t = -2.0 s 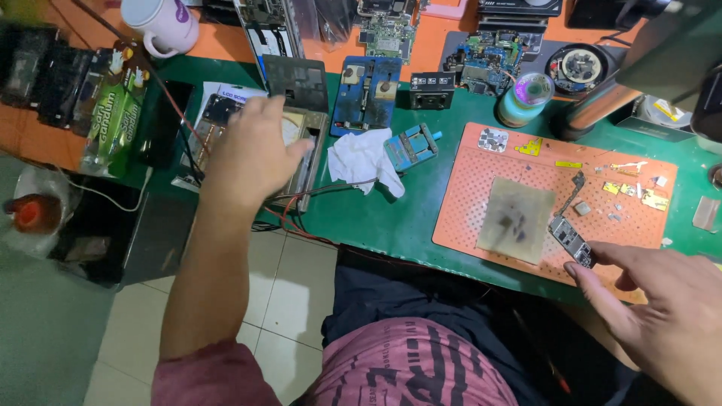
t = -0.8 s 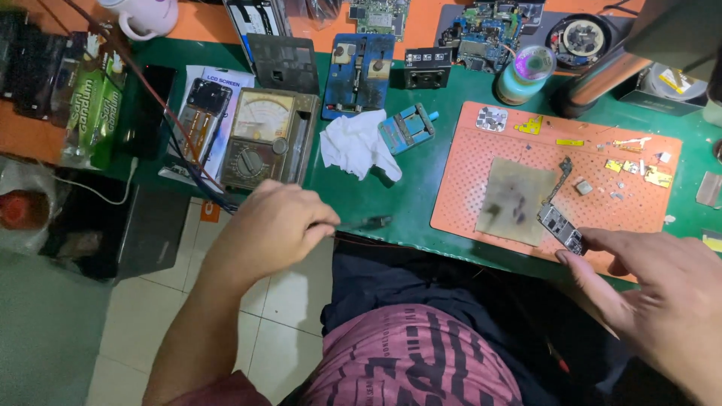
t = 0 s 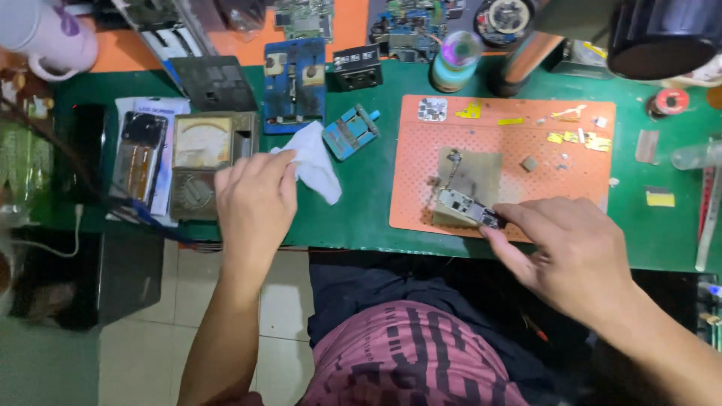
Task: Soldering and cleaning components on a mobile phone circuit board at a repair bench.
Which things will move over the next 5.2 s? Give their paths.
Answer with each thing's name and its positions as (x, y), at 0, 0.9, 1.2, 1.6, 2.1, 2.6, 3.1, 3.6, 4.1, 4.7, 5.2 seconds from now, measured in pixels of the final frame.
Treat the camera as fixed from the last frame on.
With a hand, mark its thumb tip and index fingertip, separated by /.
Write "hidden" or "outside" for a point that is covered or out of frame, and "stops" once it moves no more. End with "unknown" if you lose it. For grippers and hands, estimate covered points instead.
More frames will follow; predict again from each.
phone logic board: (468, 208) (424, 202) (435, 239) (452, 231) (453, 233) (450, 248) (442, 257) (451, 246) (469, 247) (459, 241) (459, 256)
white tissue: (314, 161) (490, 210) (479, 231) (485, 235) (498, 266) (502, 265) (512, 289) (514, 260) (554, 258) (584, 263) (513, 257)
left hand: (290, 167)/(294, 154) (474, 216)/(465, 209) (486, 243)/(482, 226) (476, 243)/(472, 230) (473, 247)/(470, 237) (463, 262)/(464, 245) (455, 286)/(453, 262) (468, 276)/(466, 235) (462, 280)/(458, 236) (440, 265)/(437, 230) (459, 283)/(455, 249)
right hand: (487, 229)/(499, 211) (538, 232)/(556, 193) (507, 245)/(516, 221) (490, 265)/(507, 230) (500, 259)/(491, 238) (512, 271)/(501, 251) (514, 275)/(495, 261) (526, 278)/(507, 246) (552, 272)/(533, 247) (588, 248)/(596, 231) (519, 260)/(516, 238)

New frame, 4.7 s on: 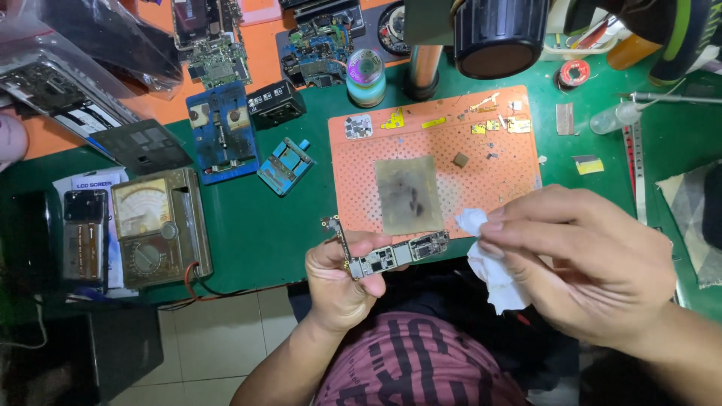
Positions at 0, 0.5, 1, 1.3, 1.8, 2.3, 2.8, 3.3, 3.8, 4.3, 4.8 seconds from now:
phone logic board: (393, 256) (394, 271) (389, 259) (392, 259) (381, 263) (394, 272) (386, 261) (384, 263) (386, 263) (393, 278) (383, 265)
white tissue: (491, 262) (434, 266) (474, 232) (424, 243) (478, 231) (443, 270) (486, 234) (473, 239) (466, 244) (451, 281) (485, 240)
left hand: (376, 285)/(371, 249) (399, 299)/(390, 265) (389, 278)/(365, 255) (406, 276)/(384, 252) (381, 282)/(356, 255) (413, 287)/(388, 269) (388, 280)/(362, 259) (384, 282)/(360, 258) (387, 282)/(361, 260) (406, 295)/(382, 280) (384, 287)/(358, 264)
right hand: (491, 246)/(492, 229) (438, 268)/(430, 247) (485, 223)/(491, 207) (447, 271)/(425, 244) (494, 218)/(482, 205) (435, 257)/(429, 251) (494, 205)/(472, 203) (477, 220)/(470, 210) (470, 228)/(461, 216) (443, 261)/(434, 257) (490, 213)/(467, 203)

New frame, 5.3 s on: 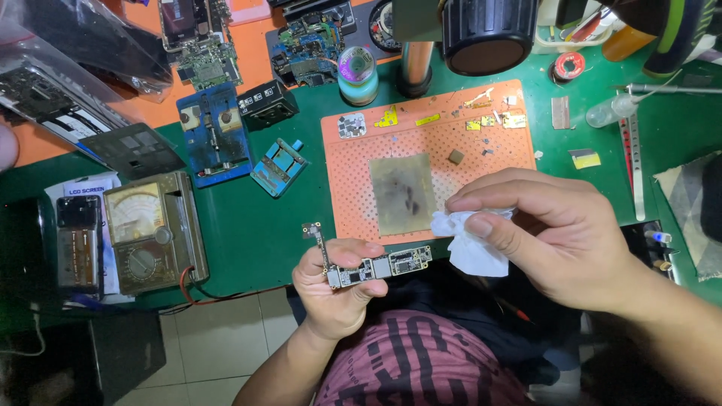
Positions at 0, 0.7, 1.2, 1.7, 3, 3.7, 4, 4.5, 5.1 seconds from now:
phone logic board: (379, 267) (380, 263) (381, 239) (398, 237) (392, 233) (392, 229) (391, 207) stops
white tissue: (473, 242) (459, 249) (427, 289) (405, 295) (420, 265) (414, 221) (431, 198) (542, 242) (630, 210)
left hand: (381, 289)/(354, 264) (380, 283)/(354, 263) (373, 248)/(377, 198) (381, 243)/(402, 214) (383, 245)/(394, 201) (387, 255)/(365, 212) (343, 242)/(302, 198) (366, 254)/(354, 251) (288, 194)/(253, 156)
right hand: (478, 224)/(457, 209) (463, 235)/(449, 215) (421, 285)/(419, 264) (405, 296)/(408, 277) (430, 270)/(438, 258) (412, 242)/(412, 213) (411, 213)/(410, 194) (548, 237)/(543, 210) (583, 204)/(597, 174)

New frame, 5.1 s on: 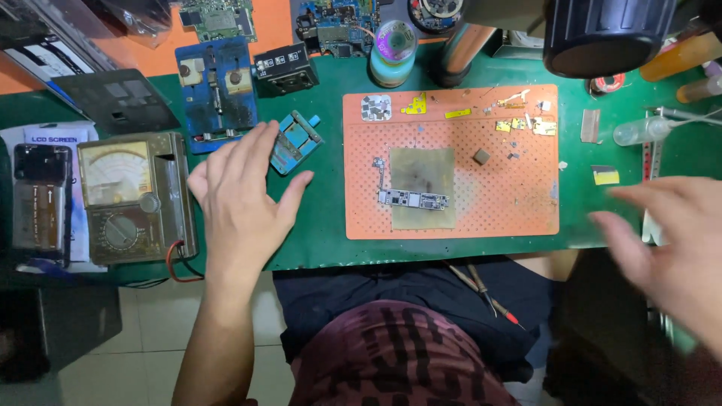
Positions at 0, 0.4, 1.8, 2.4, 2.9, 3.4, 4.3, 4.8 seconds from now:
phone logic board: (413, 200) (413, 199) (439, 188) (442, 187) (442, 188) (444, 188) (442, 184) (448, 189)
white tissue: (662, 233) (695, 223) stops
small light-blue board holder: (293, 141) (290, 142) (421, 201) (423, 202) (424, 202) (425, 204) (423, 198) (436, 192)
left hand: (310, 175)/(276, 128) (303, 167)/(263, 116) (432, 221)/(437, 187) (439, 213)/(437, 187) (438, 215)/(437, 186) (441, 219)/(436, 186) (442, 211)/(453, 200) (442, 224)/(457, 203)
right hand: (596, 219)/(615, 191) (437, 210)/(443, 191) (443, 222)/(471, 216) (459, 172)/(456, 164) (461, 179)/(453, 162) (460, 178)/(455, 162) (466, 173)/(455, 161) (495, 203)/(497, 192)

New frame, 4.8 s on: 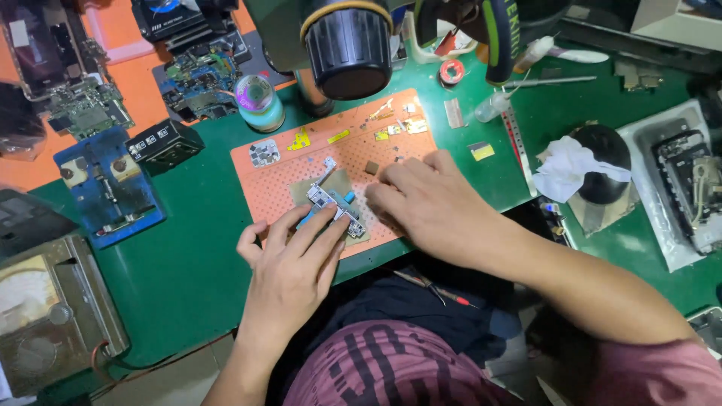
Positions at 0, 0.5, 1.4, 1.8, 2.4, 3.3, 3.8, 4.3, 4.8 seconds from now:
phone logic board: (335, 210) (333, 219) (322, 213) (310, 211) (323, 218) (299, 218) stops
small light-blue board holder: (325, 215) (319, 227) (311, 223) (301, 222) (312, 235) (294, 231) (300, 226) stops
needle-tip bottle of amber flux: (531, 55) (531, 55) (422, 246) (408, 241) (393, 230) (395, 226) (391, 227) stops
stained beige square sheet: (325, 197) (325, 197) (325, 197) (325, 197) (335, 201) (334, 202) (342, 202) stops
left hand: (341, 242)/(346, 220) (309, 249)/(311, 216) (316, 245)/(281, 224) (328, 254)/(274, 207) (323, 261)/(303, 197) (316, 268)/(281, 187) (313, 254)/(293, 183) (312, 249)/(294, 185) (312, 251)/(295, 189)
right hand: (384, 208)/(383, 198) (562, 124)/(572, 119) (412, 257)/(416, 230) (404, 258)/(402, 232) (387, 241)/(385, 217) (383, 234)/(385, 216) (382, 235)/(381, 214) (379, 235)/(377, 214) (377, 235)/(374, 214)

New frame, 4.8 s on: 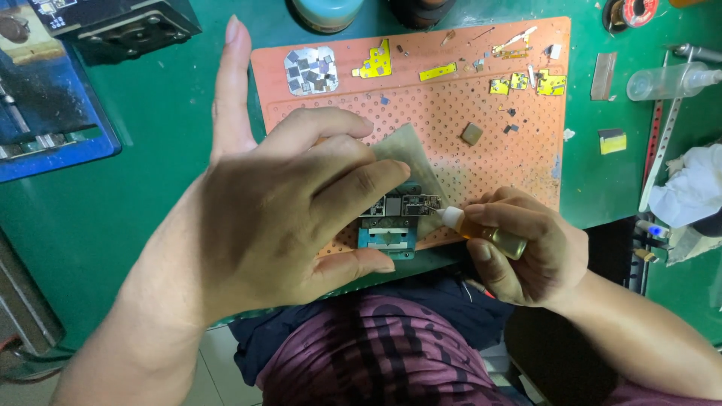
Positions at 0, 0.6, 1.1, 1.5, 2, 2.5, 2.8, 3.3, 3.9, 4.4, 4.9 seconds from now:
phone logic board: (394, 206) (394, 207) (394, 207) (394, 206) (394, 205) (399, 202) (419, 173) (407, 165) (412, 186) (392, 196) (392, 196)
small light-blue board holder: (388, 228) (388, 228) (388, 228) (389, 228) (390, 228) (391, 233) (420, 212) (410, 200) (414, 219) (399, 225) (399, 225)
needle-tip bottle of amber flux: (486, 231) (486, 231) (486, 230) (486, 230) (526, 229) (667, 138) outside outside stops
red and silver tweezers: (658, 144) (658, 144) (658, 144) (658, 144) (658, 144) (658, 144) (658, 144) (658, 144) (660, 108) (690, 131) (661, 260)
stained beige square sheet: (411, 169) (411, 169) (411, 169) (411, 169) (411, 169) (411, 169) (415, 188) (408, 189) (396, 188) stops
left hand: (397, 267)/(402, 167) (395, 267)/(400, 170) (394, 267)/(401, 168) (401, 267)/(403, 168) (384, 272)/(409, 169) (413, 295)/(455, 174) (487, 278)/(477, 155) (437, 264)/(465, 129) (465, 295)/(479, 149) (431, 270)/(382, 315) (394, 299)/(357, 322)
right hand: (478, 244)/(480, 213) (479, 244)/(477, 210) (478, 243)/(477, 212) (480, 243)/(477, 210) (519, 250)/(524, 225) outside outside outside (661, 135)/(679, 138) (695, 168)/(700, 174) (700, 301)/(688, 280)

